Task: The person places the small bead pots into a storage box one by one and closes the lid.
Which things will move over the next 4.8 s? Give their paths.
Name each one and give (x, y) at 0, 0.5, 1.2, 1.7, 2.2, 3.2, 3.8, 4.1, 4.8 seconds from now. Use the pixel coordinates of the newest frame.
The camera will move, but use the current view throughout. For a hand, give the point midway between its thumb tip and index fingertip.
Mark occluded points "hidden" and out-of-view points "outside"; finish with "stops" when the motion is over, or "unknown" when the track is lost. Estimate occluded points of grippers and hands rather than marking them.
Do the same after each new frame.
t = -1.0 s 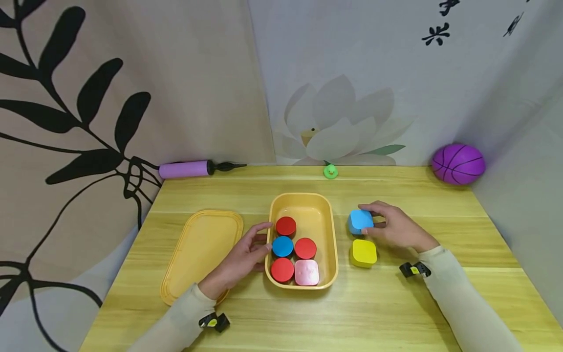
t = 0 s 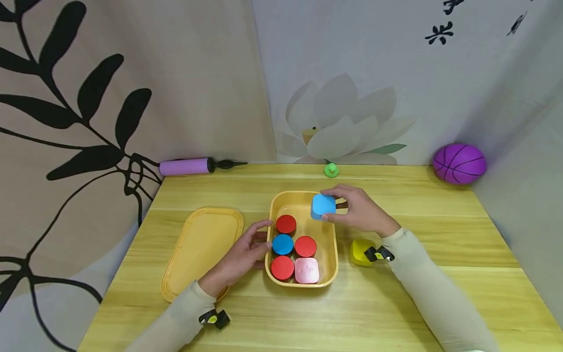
light blue square bead pot: (323, 205) (308, 214) (305, 226) stops
yellow square bead pot: (362, 251) (362, 251) (362, 251) (362, 251) (362, 251) (363, 243) (364, 243) (364, 243) (363, 222)
right hand: (316, 207) (299, 216) (297, 227) (300, 221) (317, 210) (352, 231) (356, 241) (355, 242) (353, 222)

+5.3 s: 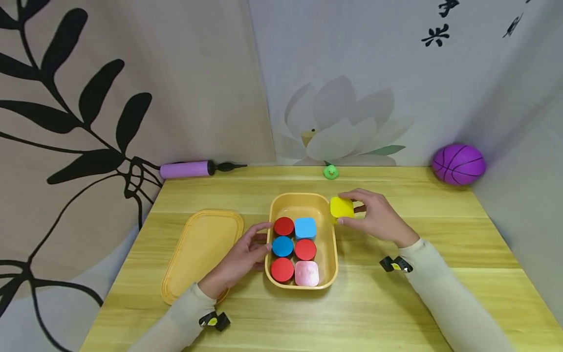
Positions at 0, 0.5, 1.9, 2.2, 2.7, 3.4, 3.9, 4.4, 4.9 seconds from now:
yellow square bead pot: (341, 207) (315, 199) (290, 209) stops
left hand: (267, 235) (267, 235) (267, 235) (267, 233) (266, 232) (195, 242) (167, 247) (169, 251) (163, 247)
right hand: (332, 209) (307, 200) (285, 212) (288, 208) (287, 221) (229, 242) (221, 253) (226, 252) (227, 241)

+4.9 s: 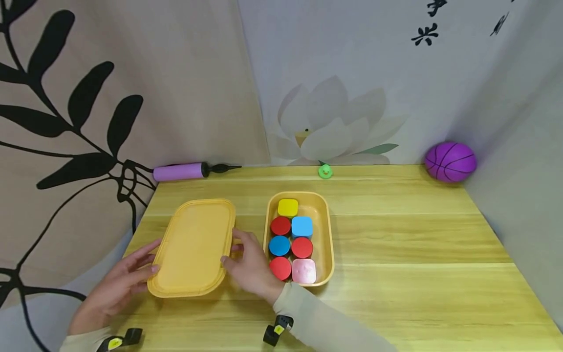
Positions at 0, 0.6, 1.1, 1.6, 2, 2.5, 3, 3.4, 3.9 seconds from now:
yellow storage box lid: (194, 247) (218, 234) (253, 232) (279, 212) (284, 187) (287, 214) (294, 229) (296, 236) (298, 239)
left hand: (157, 250) (173, 242) (210, 241) (240, 236) (246, 209) (249, 192) (256, 199) (263, 204) (268, 206)
right hand: (221, 242) (245, 242) (282, 206) (306, 175) (321, 175) (322, 227) (318, 252) (321, 258) (320, 257)

